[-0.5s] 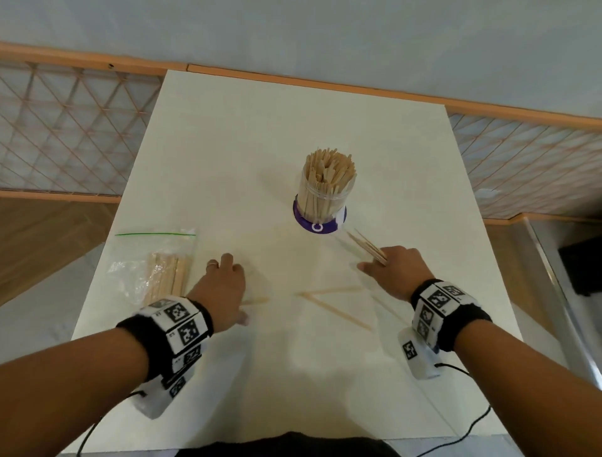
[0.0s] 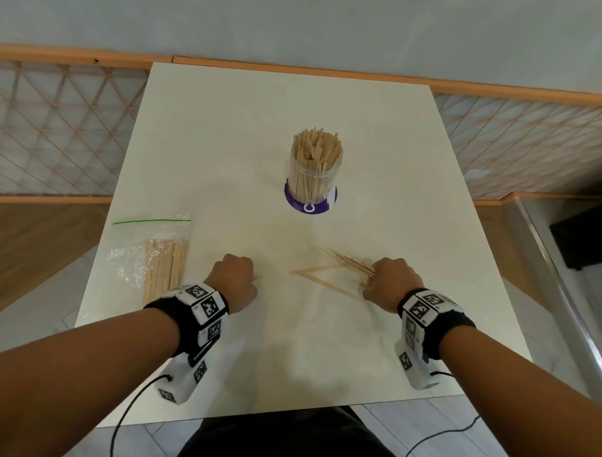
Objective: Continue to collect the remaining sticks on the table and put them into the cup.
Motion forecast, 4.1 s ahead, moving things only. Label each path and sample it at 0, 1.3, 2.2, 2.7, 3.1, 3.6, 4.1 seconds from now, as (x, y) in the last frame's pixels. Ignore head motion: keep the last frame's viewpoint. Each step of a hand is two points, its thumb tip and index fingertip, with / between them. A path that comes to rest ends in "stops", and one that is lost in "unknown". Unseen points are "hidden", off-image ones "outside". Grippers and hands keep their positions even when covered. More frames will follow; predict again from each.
handful of wooden sticks: (362, 268) (322, 262) (316, 199) (306, 166) hidden hidden hidden
left hand: (251, 284)/(248, 280) (245, 293)/(242, 286) (289, 201)/(279, 201) (288, 169)/(276, 159) unknown
right hand: (364, 291)/(374, 286) (322, 276)/(332, 276) (282, 198)/(296, 212) (281, 169)/(296, 191) unknown

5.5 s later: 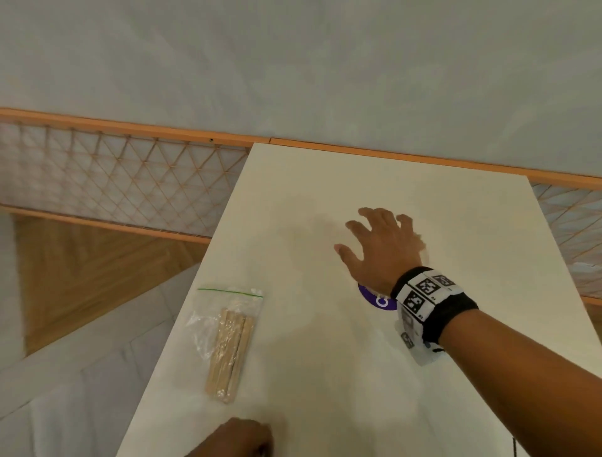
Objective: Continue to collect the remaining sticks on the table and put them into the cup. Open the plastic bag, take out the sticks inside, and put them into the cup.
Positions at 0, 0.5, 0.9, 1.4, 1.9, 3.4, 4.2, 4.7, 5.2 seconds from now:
clear zip bag with green seal: (223, 339) (226, 338) (234, 320) (239, 257) (280, 270) (344, 316) (343, 318) (352, 300) (363, 284)
bundle of flat wooden sticks: (229, 355) (220, 361) (224, 345) hidden hidden (337, 371) (343, 342) (350, 315) (375, 298)

